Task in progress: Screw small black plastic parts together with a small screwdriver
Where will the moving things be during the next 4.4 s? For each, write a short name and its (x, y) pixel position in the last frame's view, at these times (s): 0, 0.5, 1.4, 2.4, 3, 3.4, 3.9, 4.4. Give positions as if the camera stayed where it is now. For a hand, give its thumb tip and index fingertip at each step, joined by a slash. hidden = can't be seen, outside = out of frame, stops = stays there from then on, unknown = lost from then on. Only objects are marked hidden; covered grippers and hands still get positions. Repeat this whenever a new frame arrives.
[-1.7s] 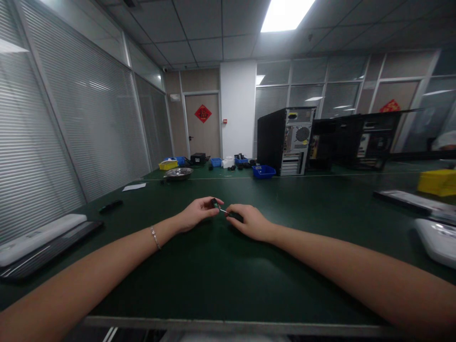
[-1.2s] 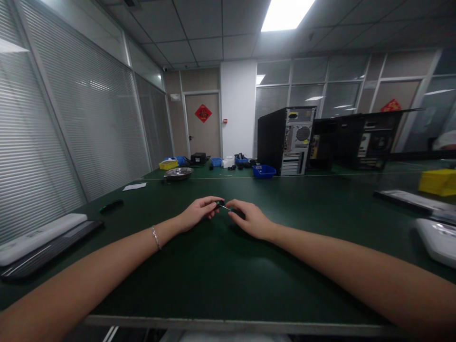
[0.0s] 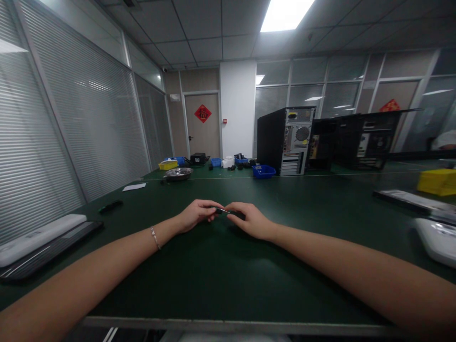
small black plastic part with green circuit board: (217, 210) (218, 224) (223, 223) (224, 221) (224, 222) (221, 214) (219, 213) (223, 214)
left hand: (216, 211)/(223, 209) (220, 221)/(223, 221) (223, 224)/(228, 224) (224, 233)/(233, 218) (223, 232)/(236, 218) (222, 225)/(227, 211) (222, 221)/(226, 208) (227, 225)/(229, 210)
right hand: (230, 217)/(223, 213) (232, 210)/(228, 207) (240, 222)/(229, 213) (242, 223)/(231, 214) (239, 224)/(231, 214) (237, 225)/(229, 211) (238, 225)/(227, 211) (231, 216)/(227, 195)

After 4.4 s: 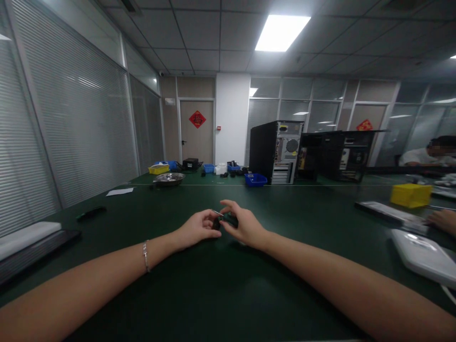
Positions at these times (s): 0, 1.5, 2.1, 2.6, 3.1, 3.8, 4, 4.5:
small black plastic part with green circuit board: (216, 224) (215, 218) (138, 189) (118, 193) (199, 208) (208, 218) stops
left hand: (220, 236)/(222, 220) (216, 221)/(220, 213) (141, 189)/(140, 182) (120, 193)/(116, 188) (196, 207)/(201, 204) (210, 223)/(214, 215) stops
right hand: (224, 226)/(220, 204) (221, 225)/(216, 207) (224, 227)/(216, 213) (222, 233)/(213, 222) (223, 222)/(217, 211) (223, 225)/(214, 215) stops

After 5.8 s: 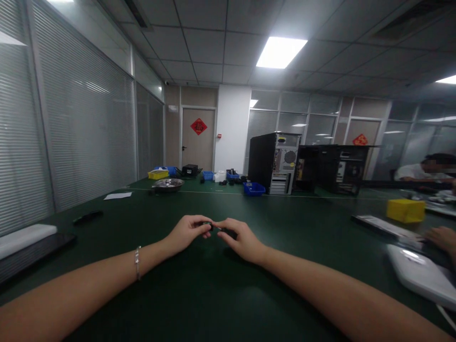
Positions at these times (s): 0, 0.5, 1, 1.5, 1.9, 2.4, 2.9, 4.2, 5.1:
small black plastic part with green circuit board: (209, 227) (206, 227) (209, 226) (207, 225) (207, 223) (211, 221) (209, 221) (209, 227) (206, 244)
left hand: (212, 227)/(217, 225) (211, 228)/(210, 223) (211, 227)/(211, 223) (210, 229)/(211, 222) (209, 230)/(211, 218) (209, 222)/(216, 218) (210, 222)/(214, 219) (210, 225)/(213, 222) (212, 239)/(209, 235)

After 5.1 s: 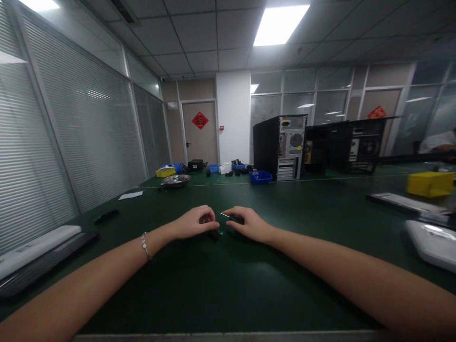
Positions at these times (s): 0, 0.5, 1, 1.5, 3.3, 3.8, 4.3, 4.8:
small screwdriver: (234, 219) (227, 226) (231, 218) (229, 220) (227, 224) (227, 224) (230, 220) (233, 216)
small black plastic part with green circuit board: (213, 232) (209, 229) (213, 222) (217, 220) (152, 193) (166, 192) (214, 218) (215, 224)
left hand: (218, 227)/(216, 223) (212, 239)/(214, 229) (214, 231)/(221, 216) (221, 233)/(224, 217) (149, 190)/(155, 188) (167, 188)/(172, 188) (216, 210)/(221, 213) (219, 221)/(223, 224)
right hand: (229, 225)/(222, 215) (227, 238)/(218, 227) (226, 227)/(222, 217) (225, 228)/(220, 217) (225, 232)/(215, 221) (225, 231)/(216, 221) (226, 226)/(220, 218) (229, 219)/(226, 214)

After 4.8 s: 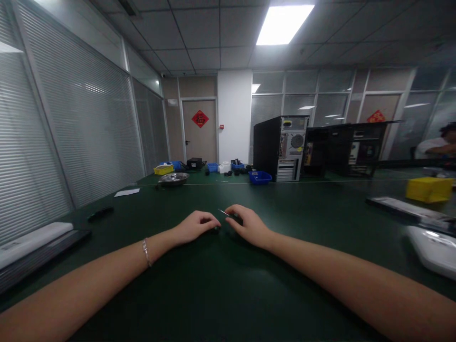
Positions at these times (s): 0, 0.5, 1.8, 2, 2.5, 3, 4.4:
small screwdriver: (233, 218) (237, 219) (238, 208) (237, 207) (234, 209) (236, 214) hidden
small black plastic part with green circuit board: (214, 226) (212, 227) (212, 218) (211, 217) (208, 221) (209, 223) (213, 218)
left hand: (218, 223)/(222, 227) (208, 209)/(216, 211) (213, 221)/(216, 219) (213, 221)/(214, 218) (212, 225)/(212, 222) (212, 228)/(212, 223) (216, 221)/(215, 218)
right hand: (228, 221)/(225, 216) (233, 221)/(228, 219) (234, 211)/(230, 209) (232, 208)/(229, 209) (231, 209)/(229, 209) (231, 217)/(229, 215) unknown

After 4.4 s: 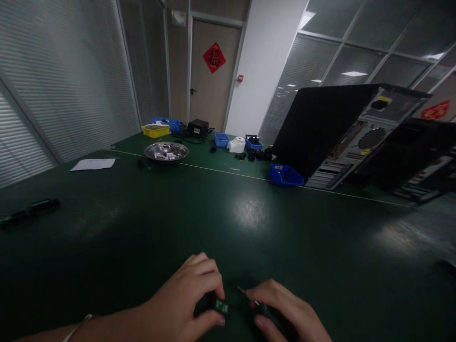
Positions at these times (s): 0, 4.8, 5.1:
small black plastic part with green circuit board: (219, 306) (230, 267) (231, 268)
left hand: (225, 325)/(223, 308) (236, 271)/(232, 262) (235, 271)/(233, 262)

